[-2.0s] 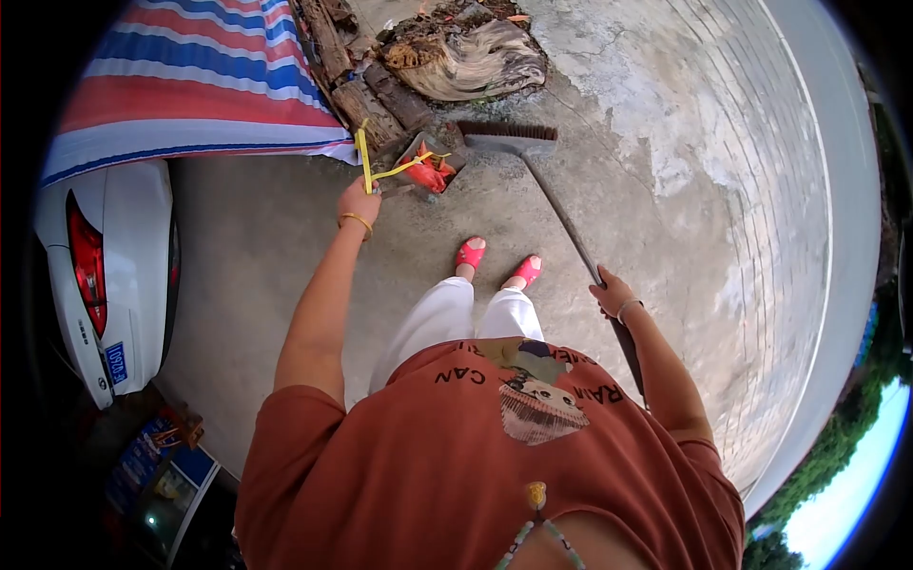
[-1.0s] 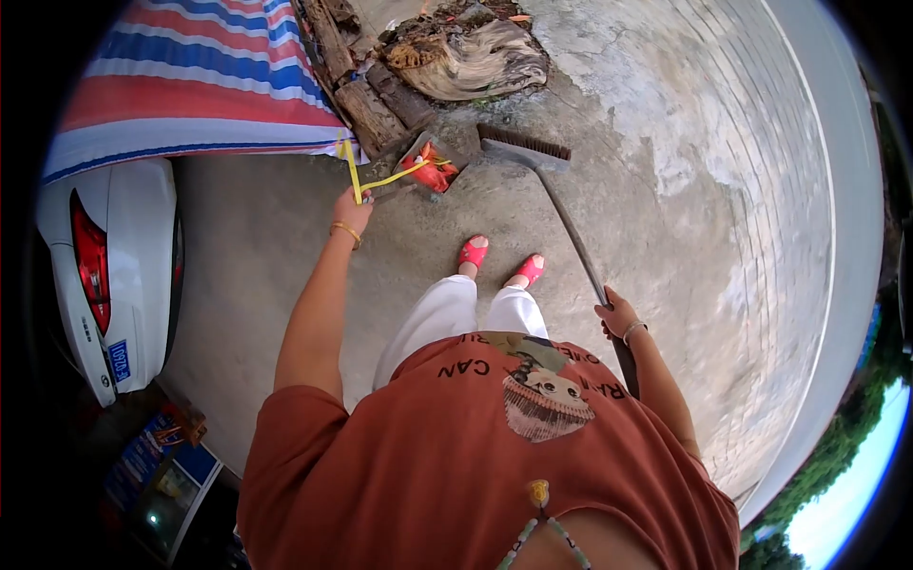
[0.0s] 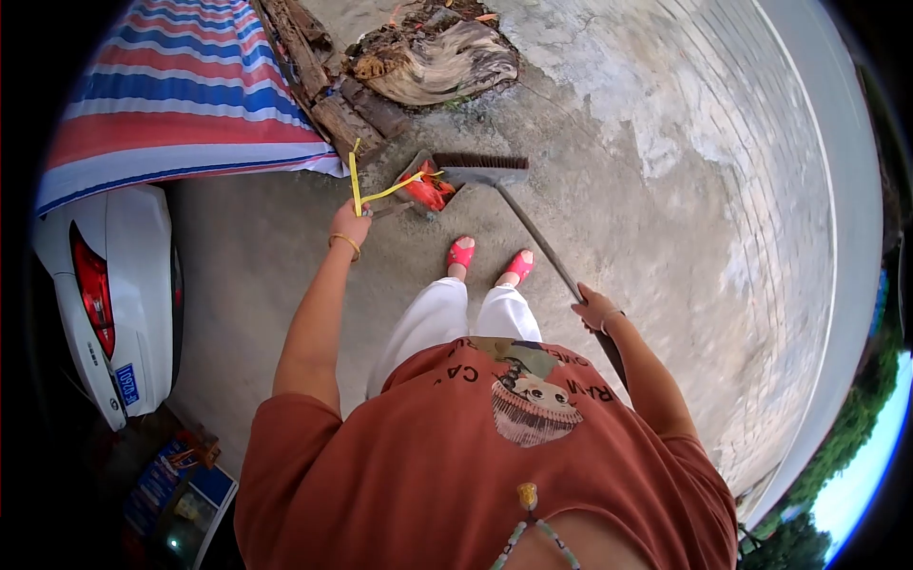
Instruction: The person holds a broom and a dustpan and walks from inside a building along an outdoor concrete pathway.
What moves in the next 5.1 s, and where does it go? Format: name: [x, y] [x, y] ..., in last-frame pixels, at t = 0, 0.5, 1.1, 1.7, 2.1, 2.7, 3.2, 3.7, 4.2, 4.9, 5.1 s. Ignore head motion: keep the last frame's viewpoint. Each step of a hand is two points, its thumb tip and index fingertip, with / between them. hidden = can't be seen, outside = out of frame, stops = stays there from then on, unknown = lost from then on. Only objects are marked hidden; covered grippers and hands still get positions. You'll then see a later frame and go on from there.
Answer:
long-handled gray broom with brown bristles: [531, 228] [634, 263] [708, 327] [751, 307] [746, 288] [751, 302] [759, 322] [786, 362] [783, 331] [803, 239] [793, 228]
long-handled dustpan with yellow strap and red litter: [425, 187] [520, 174] [694, 207] [772, 227] [769, 221] [778, 225] [804, 235] [850, 278] [842, 218] [835, 132] [826, 122]
left hand: [369, 216]/[366, 209] [434, 207]/[436, 196] [657, 185]/[658, 177] [772, 192]/[772, 190] [780, 197]/[778, 196] [784, 194]/[783, 194] [800, 184]/[802, 181] [848, 245]/[848, 240] [836, 196]/[835, 188] [824, 113]/[823, 105] [814, 106]/[813, 98]
right hand: [575, 309]/[580, 286] [634, 328]/[635, 324] [688, 364]/[686, 363] [736, 331]/[732, 332] [732, 315]/[732, 316] [741, 338]/[735, 337] [749, 356]/[740, 357] [771, 393]/[767, 390] [771, 361]/[765, 361] [801, 288]/[795, 287] [790, 271]/[785, 268]

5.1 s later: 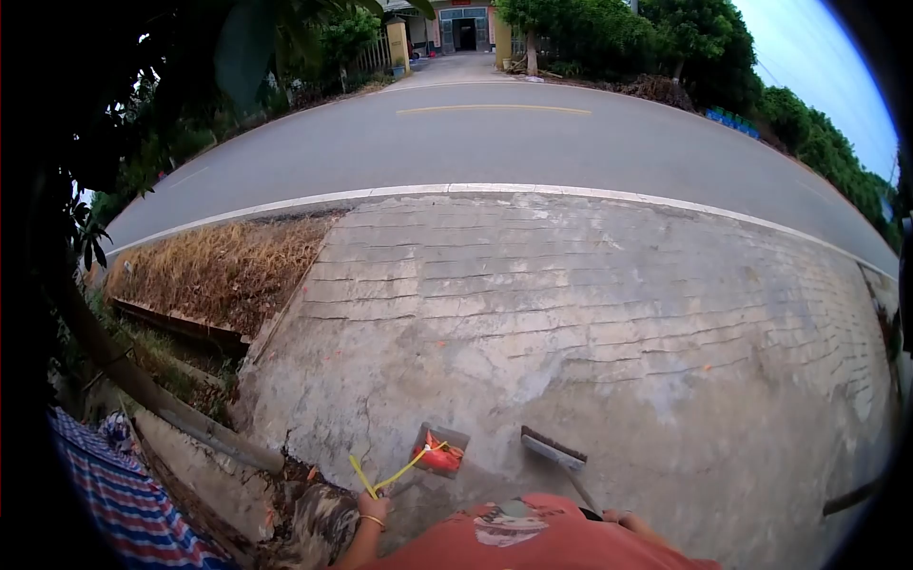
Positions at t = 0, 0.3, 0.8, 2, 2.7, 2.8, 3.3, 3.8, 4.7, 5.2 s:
long-handled gray broom with brown bristles: [573, 479] [550, 454] [523, 431] [478, 310] [478, 276] [476, 278] [494, 266] [533, 234] [476, 273] [500, 260]
long-handled dustpan with yellow strap and red litter: [439, 450] [427, 451] [421, 481] [391, 332] [420, 280] [421, 276] [427, 273] [436, 279] [423, 275] [423, 282]
left hand: [388, 499]/[383, 491] [384, 509]/[379, 502] [419, 556]/[410, 552] [366, 358]/[363, 357] [405, 290]/[403, 290] [407, 282]/[405, 282] [409, 283]/[406, 282] [420, 289]/[418, 290] [409, 284]/[408, 285] [404, 290]/[403, 291]
right hand: [596, 521]/[596, 517] [580, 491]/[584, 490] [565, 451]/[567, 447] [500, 330]/[504, 330] [502, 292]/[505, 285] [505, 291]/[506, 286] [520, 275]/[523, 276] [545, 250]/[548, 252] [526, 275]/[523, 276] [535, 283]/[536, 281]

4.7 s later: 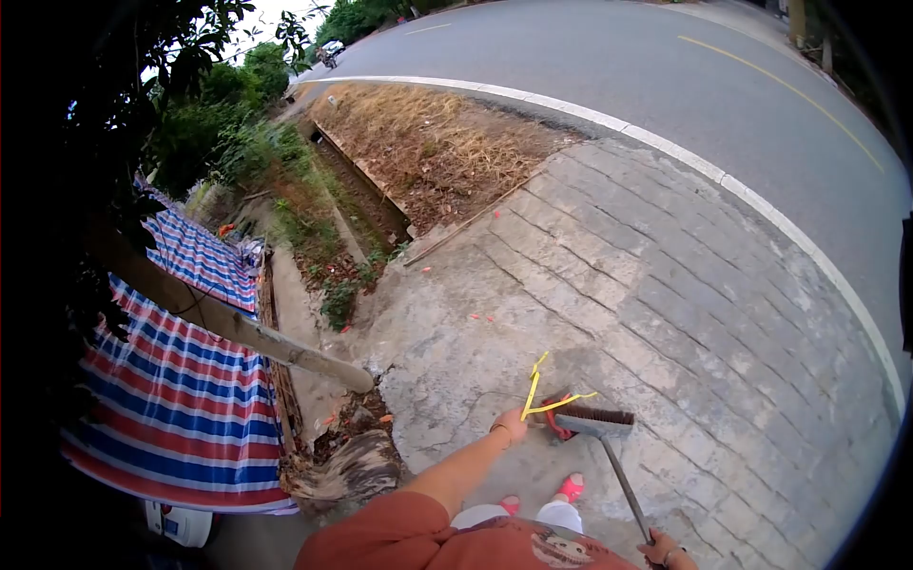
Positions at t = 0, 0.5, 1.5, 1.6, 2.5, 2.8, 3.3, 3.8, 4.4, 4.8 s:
long-handled gray broom with brown bristles: [618, 467] [668, 461] [625, 540] [640, 543] [643, 530] [634, 486] [627, 508] [588, 493] [606, 486] [585, 483]
long-handled dustpan with yellow strap and red litter: [556, 415] [545, 431] [533, 444] [548, 446] [569, 415] [539, 409] [540, 420] [558, 417] [546, 419] [539, 417]
left hand: [524, 422]/[526, 416] [508, 429]/[511, 423] [485, 432]/[485, 423] [505, 437]/[505, 429] [501, 403]/[504, 391] [497, 402]/[497, 394] [496, 422]/[499, 415] [522, 414]/[527, 409] [509, 421]/[514, 415] [495, 424]/[501, 418]
right hand: [643, 548]/[649, 532] [654, 540]/[663, 532] outside outside outside [588, 556]/[597, 553] [597, 546]/[602, 544] [575, 556]/[584, 548] [582, 540]/[592, 533] [580, 558]/[595, 545]

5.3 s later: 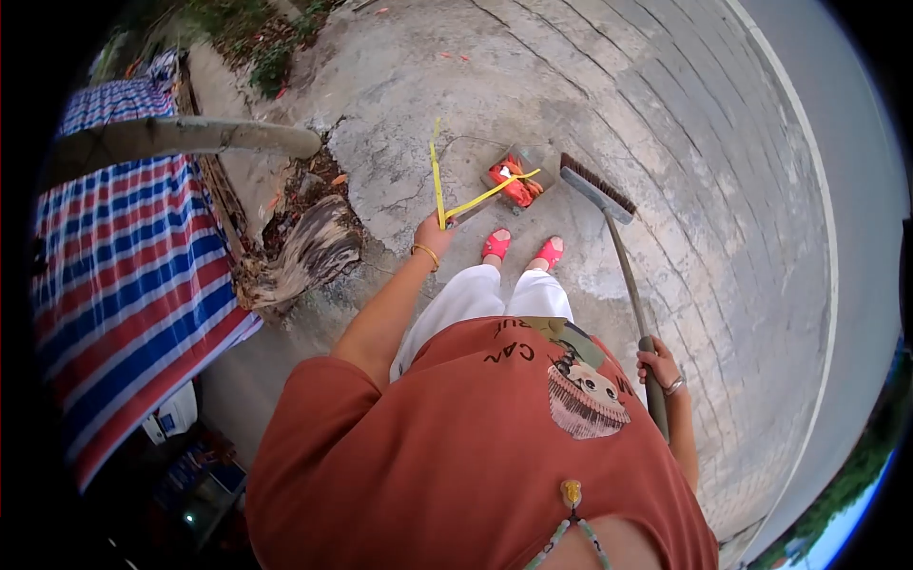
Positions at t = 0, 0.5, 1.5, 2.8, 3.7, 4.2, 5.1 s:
long-handled gray broom with brown bristles: [623, 258] [562, 215] [634, 258] outside [463, 4] outside outside
long-handled dustpan with yellow strap and red litter: [514, 182] [431, 203] [433, 130] [376, 50] [343, 81] [373, 29] [381, 27]
left hand: [452, 226]/[449, 219] [385, 272]/[382, 269] [366, 157]/[361, 157] [338, 95]/[334, 95] [348, 81]/[347, 81] [350, 43]/[351, 43] [355, 27]/[357, 26]
right hand: [639, 354]/[645, 333] [605, 299]/[606, 285] [628, 312]/[625, 321] [457, 8]/[463, 6] outside [496, 17]/[508, 12] [485, 14]/[498, 10]

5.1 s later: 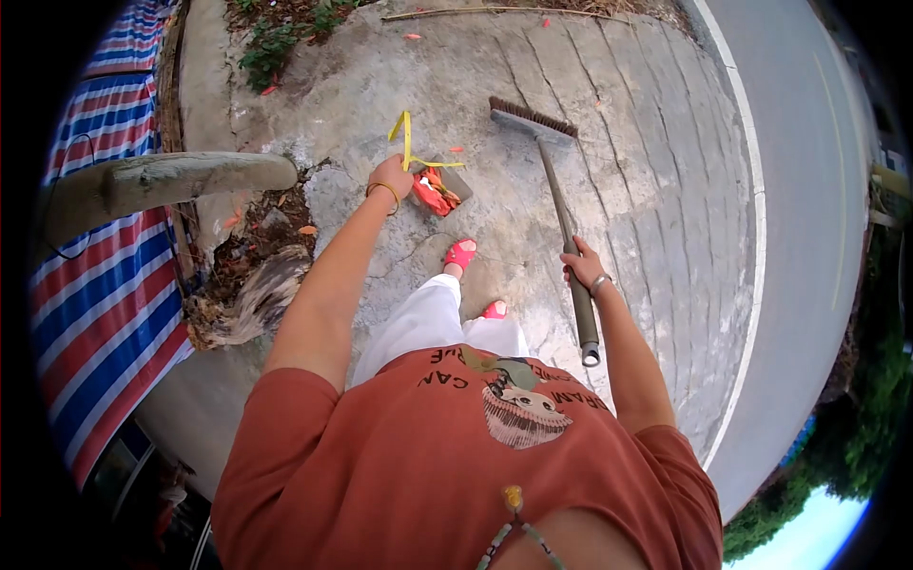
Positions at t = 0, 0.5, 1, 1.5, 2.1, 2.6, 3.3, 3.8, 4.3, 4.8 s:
long-handled gray broom with brown bristles: [553, 185] [543, 227] [652, 175] [650, 161] [645, 186] [615, 228] [641, 218] [632, 226] [615, 234] [719, 286]
long-handled dustpan with yellow strap and red litter: [438, 190] [430, 178] [464, 156] [499, 133] [528, 135] [529, 136] [544, 145] [537, 140] [546, 140] [582, 156]
left hand: [405, 174]/[406, 164] [401, 155]/[404, 148] [406, 161]/[403, 152] [442, 139]/[442, 130] [486, 121]/[487, 116] [479, 121]/[479, 114] [495, 124]/[494, 116] [487, 119]/[485, 112] [493, 117]/[494, 110] [516, 134]/[520, 125]
right hand: [563, 259]/[574, 237] [596, 318]/[597, 285] [653, 252]/[660, 237] [650, 219]/[653, 211] [635, 252]/[643, 239] [622, 332]/[628, 312] [618, 268]/[621, 267] [642, 309]/[638, 298] [613, 297]/[610, 287] [699, 319]/[698, 315]

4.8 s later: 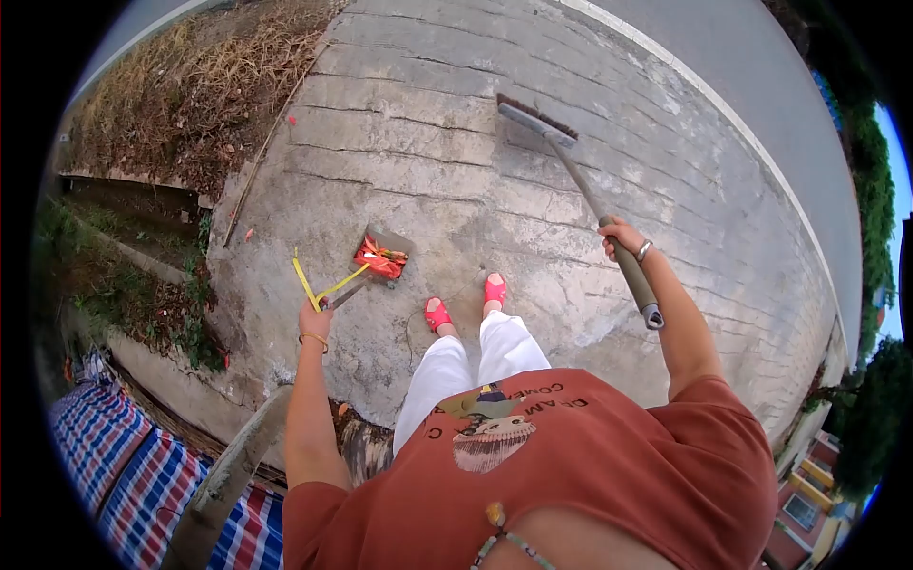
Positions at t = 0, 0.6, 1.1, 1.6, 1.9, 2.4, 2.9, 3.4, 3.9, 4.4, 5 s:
long-handled gray broom with brown bristles: [582, 182] [571, 220] [626, 178] [585, 230] [584, 222] [541, 286] [544, 194] [502, 258] [467, 191] [521, 303] [587, 337]
long-handled dustpan with yellow strap and red litter: [381, 255] [415, 242] [435, 242] [438, 251] [436, 261] [427, 274] [417, 281] [402, 284] [380, 307] [399, 272] [488, 265]
left hand: [331, 309]/[326, 302] [361, 296]/[356, 290] [373, 304]/[369, 295] [382, 296]/[377, 289] [388, 299]/[382, 294] [387, 307]/[382, 302] [384, 319]/[379, 314] [373, 323]/[368, 319] [365, 347]/[362, 342] [354, 322]/[351, 314] [412, 285]/[410, 275]
right hand: [598, 233]/[599, 225] [632, 281]/[621, 257] [635, 235]/[636, 216] [652, 305]/[643, 273] [618, 297]/[617, 265] [609, 350]/[600, 317] [567, 253]/[568, 232] [588, 306]/[575, 276] [525, 251]/[519, 220] [578, 365]/[572, 347] [592, 392]/[589, 384]

